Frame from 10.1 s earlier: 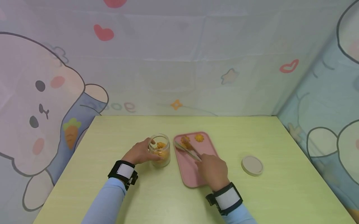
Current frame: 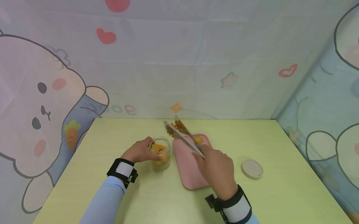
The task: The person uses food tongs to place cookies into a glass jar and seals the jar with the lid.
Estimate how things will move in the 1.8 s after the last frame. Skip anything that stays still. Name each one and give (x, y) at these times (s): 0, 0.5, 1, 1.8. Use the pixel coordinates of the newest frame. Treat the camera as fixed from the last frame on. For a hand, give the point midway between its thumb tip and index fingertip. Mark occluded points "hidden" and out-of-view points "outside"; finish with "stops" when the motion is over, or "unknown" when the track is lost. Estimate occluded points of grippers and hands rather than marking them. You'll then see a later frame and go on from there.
metal food tongs: (188, 140) (180, 145) (177, 148) (187, 144)
yellow flower-shaped cookie: (174, 128) (165, 132) (161, 137) hidden
right hand: (201, 151) (194, 154) (191, 157) (199, 153)

